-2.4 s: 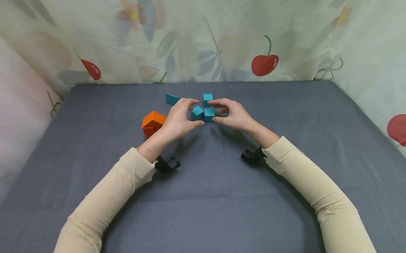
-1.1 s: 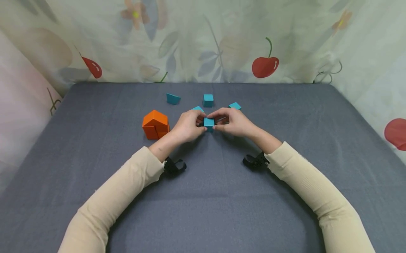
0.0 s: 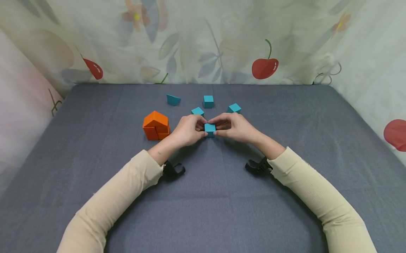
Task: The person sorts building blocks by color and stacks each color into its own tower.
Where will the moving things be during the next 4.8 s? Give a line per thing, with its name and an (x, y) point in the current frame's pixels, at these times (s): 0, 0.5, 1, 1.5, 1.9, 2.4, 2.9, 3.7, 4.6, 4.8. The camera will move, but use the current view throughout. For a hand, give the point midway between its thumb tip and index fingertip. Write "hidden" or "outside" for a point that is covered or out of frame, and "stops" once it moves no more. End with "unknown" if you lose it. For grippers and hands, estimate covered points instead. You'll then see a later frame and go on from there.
blue cube block: (210, 130) (210, 130) (210, 131) (214, 131) (217, 131) stops
blue cube block: (197, 112) (197, 112) (197, 112) (199, 115) (199, 113) (199, 113) (199, 115) (202, 122) (209, 130) (209, 130)
right hand: (212, 128) (211, 128) (212, 129) (215, 129) (218, 130) stops

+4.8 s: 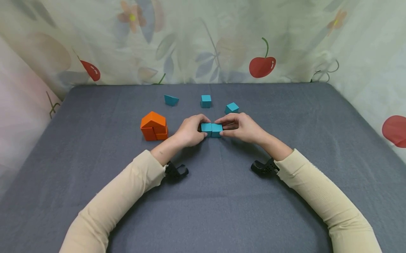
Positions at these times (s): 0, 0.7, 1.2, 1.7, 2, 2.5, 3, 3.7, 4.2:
blue cube block: (232, 108) (232, 108) (232, 108) (232, 108) (232, 108) (233, 108) (234, 108) (229, 102) (223, 97)
left hand: (208, 128) (213, 115) (221, 106) (225, 101) (227, 102) (229, 105) (230, 109) (223, 104) (222, 101)

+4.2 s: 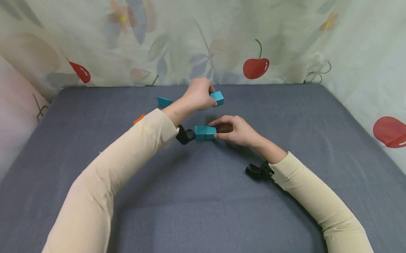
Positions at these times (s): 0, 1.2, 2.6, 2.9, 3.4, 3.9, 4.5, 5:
blue cube block: (217, 98) (210, 125) stops
left hand: (215, 103) (208, 124) (212, 117) (208, 107) (202, 98) (201, 99) (200, 103) (201, 103)

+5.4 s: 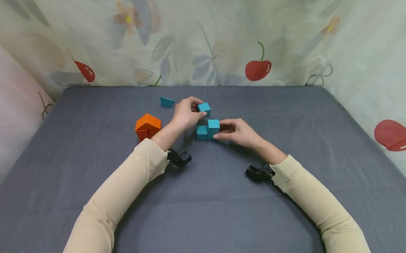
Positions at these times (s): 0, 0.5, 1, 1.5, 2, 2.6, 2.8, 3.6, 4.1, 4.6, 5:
blue cube block: (204, 109) (202, 113) (201, 120) (202, 125) stops
left hand: (205, 109) (203, 113) (201, 118) (202, 124) (204, 125) (199, 108) (192, 102) (172, 100) stops

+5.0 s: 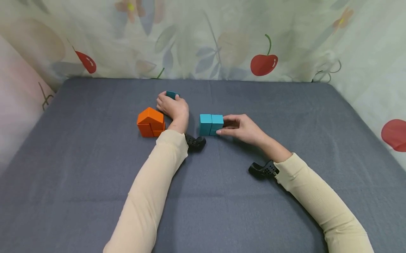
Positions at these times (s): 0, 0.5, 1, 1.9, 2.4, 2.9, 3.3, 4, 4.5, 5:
blue triangular block: (172, 95) (178, 93) (191, 87) (197, 88) (202, 95) (208, 104) (211, 109) (212, 114) stops
left hand: (173, 94) (181, 91) (193, 85) (201, 85) (205, 94) (212, 102) (216, 106) (218, 113) (218, 115) (214, 116)

